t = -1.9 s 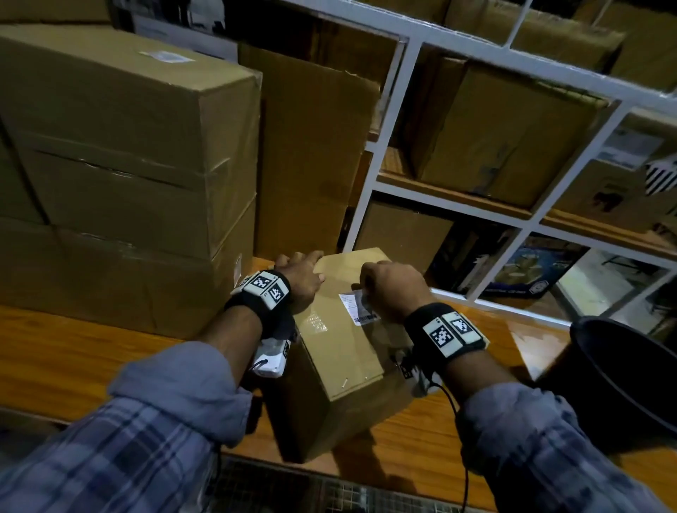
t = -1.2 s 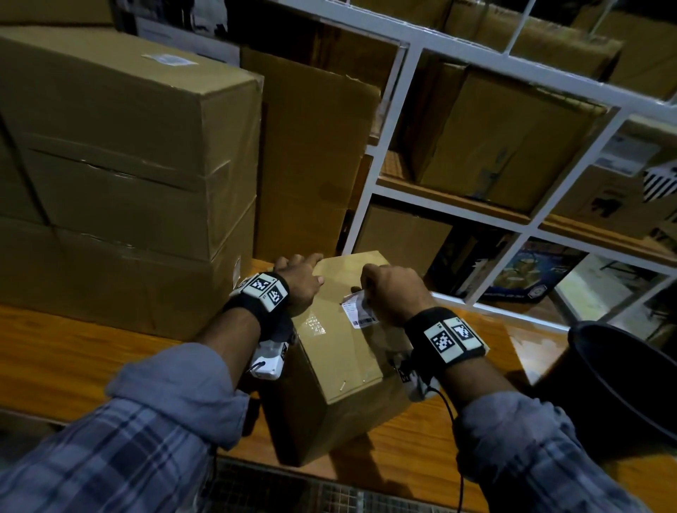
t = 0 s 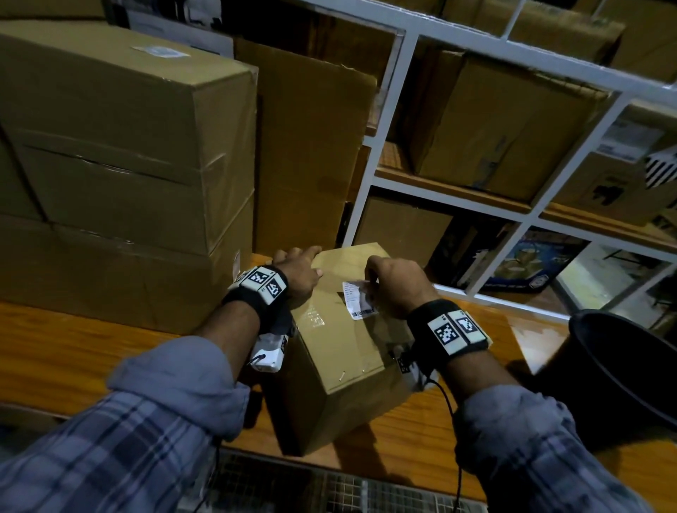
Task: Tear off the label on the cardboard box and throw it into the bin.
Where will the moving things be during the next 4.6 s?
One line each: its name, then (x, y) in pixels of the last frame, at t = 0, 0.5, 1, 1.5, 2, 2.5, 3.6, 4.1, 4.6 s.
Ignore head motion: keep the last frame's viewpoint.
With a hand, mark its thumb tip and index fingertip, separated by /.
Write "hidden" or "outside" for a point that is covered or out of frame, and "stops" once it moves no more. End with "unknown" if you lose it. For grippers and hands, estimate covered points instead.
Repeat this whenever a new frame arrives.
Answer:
small taped cardboard box: (336, 349) (337, 349) (337, 348) (337, 348) (337, 349) (337, 350) (355, 320) stops
white barcode label: (358, 299) (355, 303) (356, 302) (363, 302) (364, 301) (367, 303) (564, 369) (546, 385) (582, 412)
black plastic bin: (618, 381) (618, 381) (618, 381) (618, 381) (618, 381) (618, 381) (618, 381) (618, 381) (575, 389)
left hand: (320, 271)/(318, 248) (320, 271)/(319, 247) (320, 270)/(318, 247) (320, 271)/(318, 248) (320, 270)/(318, 248) (319, 270)/(317, 247) (454, 275)/(440, 256) (535, 303)/(515, 291) (530, 374)/(509, 347)
right hand: (368, 286)/(370, 277) (361, 293)/(355, 253) (368, 290)/(368, 280) (375, 284)/(374, 278) (380, 286)/(380, 275) (389, 289)/(387, 288) (573, 370)/(582, 377) (564, 391)/(571, 398) (594, 416)/(599, 419)

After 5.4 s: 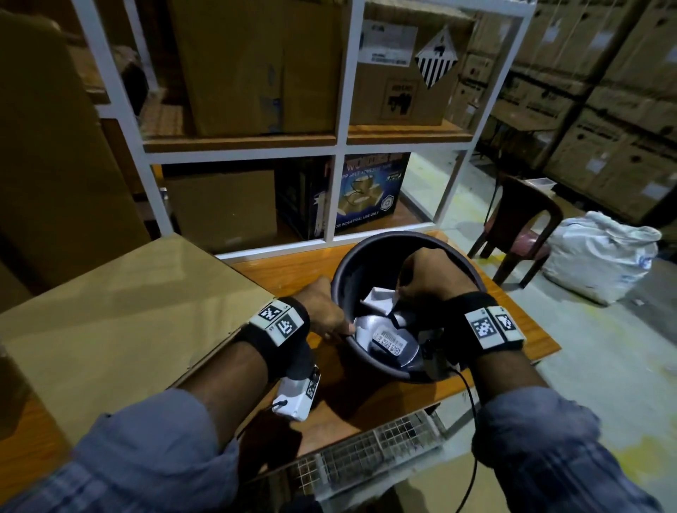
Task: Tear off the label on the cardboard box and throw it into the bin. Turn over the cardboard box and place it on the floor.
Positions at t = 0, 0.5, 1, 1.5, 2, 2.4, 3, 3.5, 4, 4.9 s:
small taped cardboard box: (132, 338) (132, 338) (132, 338) (132, 338) (132, 338) (132, 338) (132, 338) (150, 369) (112, 387) (132, 368)
black plastic bin: (405, 307) (419, 316) (419, 316) (408, 293) (414, 282) (442, 262) stops
left hand: (354, 333)/(347, 300) (360, 343)/(355, 292) (363, 340)/(357, 294) (372, 306)/(359, 286) (368, 274)/(345, 266) (343, 242)/(337, 235) (190, 228)/(184, 217) (91, 358)/(73, 325) (51, 363)/(15, 334) (73, 308)/(42, 273)
right hand: (404, 291)/(405, 287) (406, 305)/(404, 287) (414, 295)/(411, 295) (390, 306)/(397, 311) (418, 301)/(414, 299) (444, 273)/(434, 271) (330, 276)/(335, 267) (220, 333)/(242, 294) (188, 363)/(230, 324) (209, 327)/(259, 296)

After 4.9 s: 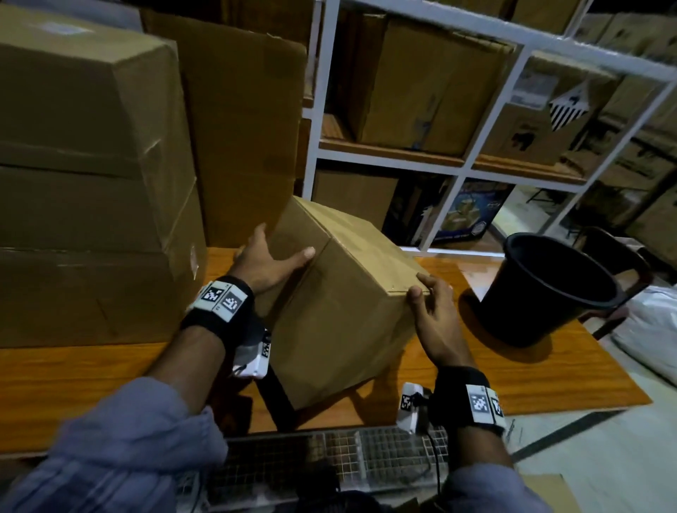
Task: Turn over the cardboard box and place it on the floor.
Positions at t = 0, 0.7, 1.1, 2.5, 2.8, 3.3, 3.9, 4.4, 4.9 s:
small taped cardboard box: (336, 301) (360, 298) (375, 281) (387, 339) (400, 399) outside outside outside outside
left hand: (321, 247)/(268, 222) (344, 266)/(288, 241) (338, 263)/(313, 218) (335, 335)/(308, 286) (337, 394)/(308, 332) (537, 423)/(498, 344) (644, 494)/(635, 453) (619, 479)/(614, 455) (602, 474)/(601, 451)
right hand: (414, 282)/(418, 274) (385, 317)/(434, 274) (420, 292)/(460, 261) (430, 346)/(466, 305) (454, 434)/(510, 392) outside outside outside outside

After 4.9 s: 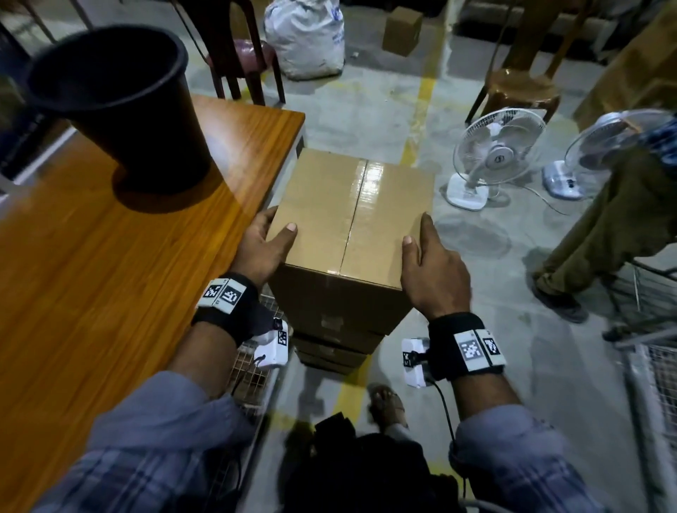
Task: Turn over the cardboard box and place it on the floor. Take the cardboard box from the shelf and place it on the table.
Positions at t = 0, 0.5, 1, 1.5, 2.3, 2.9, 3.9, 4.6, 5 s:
small taped cardboard box: (351, 239) (348, 238) (350, 242) (350, 243) (373, 236) (373, 236) hidden hidden hidden
left hand: (291, 223)/(282, 205) (290, 223)/(282, 207) (295, 223)/(286, 208) (271, 218)/(262, 198) outside unknown
right hand: (412, 236)/(429, 213) (410, 235)/(428, 212) (408, 240)/(429, 215) (400, 233)/(431, 208) (161, 176)/(163, 147) unknown

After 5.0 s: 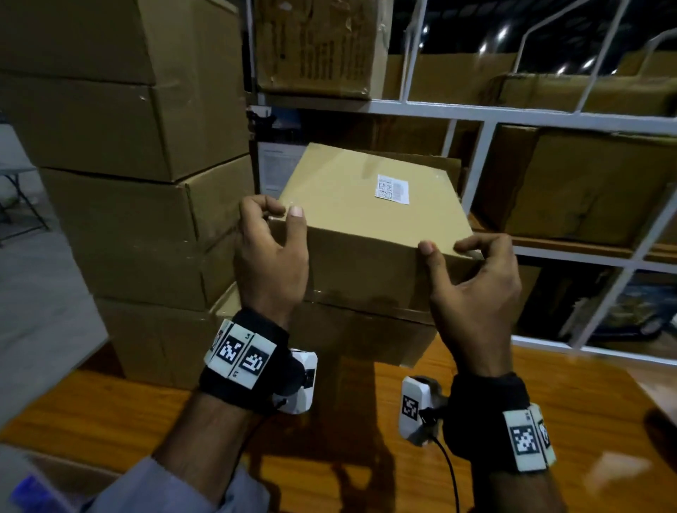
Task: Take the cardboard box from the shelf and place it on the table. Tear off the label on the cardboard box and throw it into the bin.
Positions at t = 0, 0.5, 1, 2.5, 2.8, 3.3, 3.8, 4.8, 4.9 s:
brown cardboard box: (365, 254) (571, 318) (535, 395) (484, 384) stops
white barcode label: (392, 189) (531, 239) (514, 329) (494, 340) stops
left hand: (296, 208)/(281, 211) (444, 258)/(426, 254) (451, 341)/(430, 323) (475, 366)/(453, 312) stops
right hand: (431, 242)/(466, 243) (625, 292)/(641, 304) (570, 371)/(598, 358) (519, 344)/(510, 339) (515, 344)/(510, 340) (515, 351)/(512, 343) (516, 347)/(511, 342) (509, 333)/(508, 331) (506, 333)/(508, 330)

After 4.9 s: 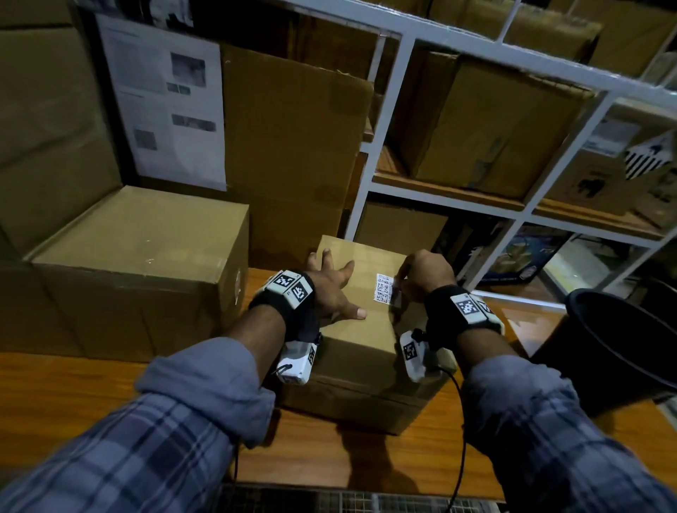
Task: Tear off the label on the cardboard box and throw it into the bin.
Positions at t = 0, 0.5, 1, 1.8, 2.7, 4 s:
right hand: (399, 282)/(401, 280) (398, 275)/(404, 277) (394, 278)/(404, 281) (398, 279)/(405, 281) (403, 279)/(406, 273) (409, 268)/(414, 270)

